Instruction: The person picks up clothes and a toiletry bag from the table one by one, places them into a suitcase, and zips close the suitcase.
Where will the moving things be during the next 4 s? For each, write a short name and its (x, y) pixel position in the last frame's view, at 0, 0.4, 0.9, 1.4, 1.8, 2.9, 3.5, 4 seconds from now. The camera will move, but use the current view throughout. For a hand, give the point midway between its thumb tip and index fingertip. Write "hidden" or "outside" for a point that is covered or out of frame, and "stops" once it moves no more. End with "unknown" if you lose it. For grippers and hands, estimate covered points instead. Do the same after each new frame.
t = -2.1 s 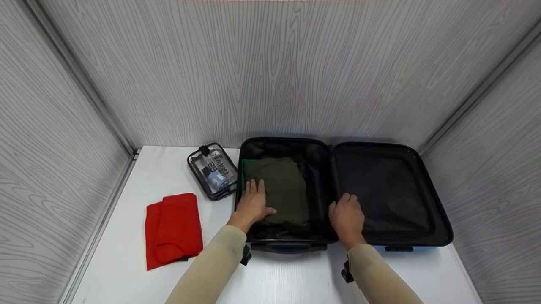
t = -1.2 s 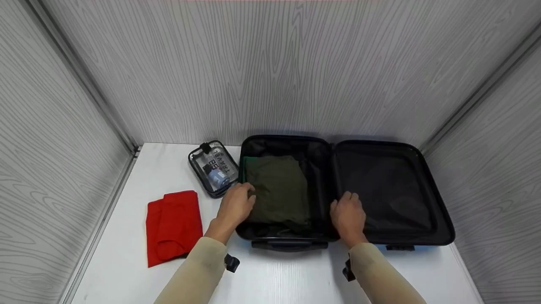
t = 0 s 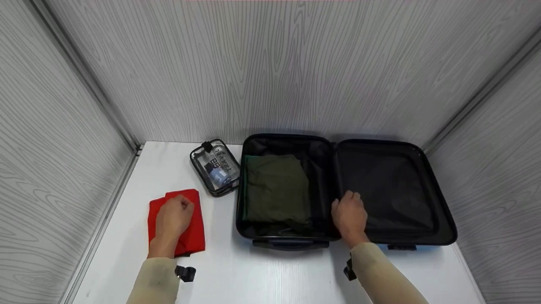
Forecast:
folded red garment: (178, 225) (178, 225) (178, 225) (178, 225) (178, 224) (186, 222) (186, 217) (189, 211)
left hand: (188, 202) (169, 210) (161, 222) (155, 220) (156, 223) (169, 213) (178, 207) (182, 199)

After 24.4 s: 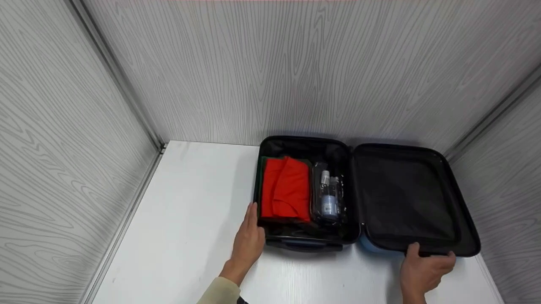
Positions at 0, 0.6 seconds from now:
right hand: (432, 244) (421, 248)

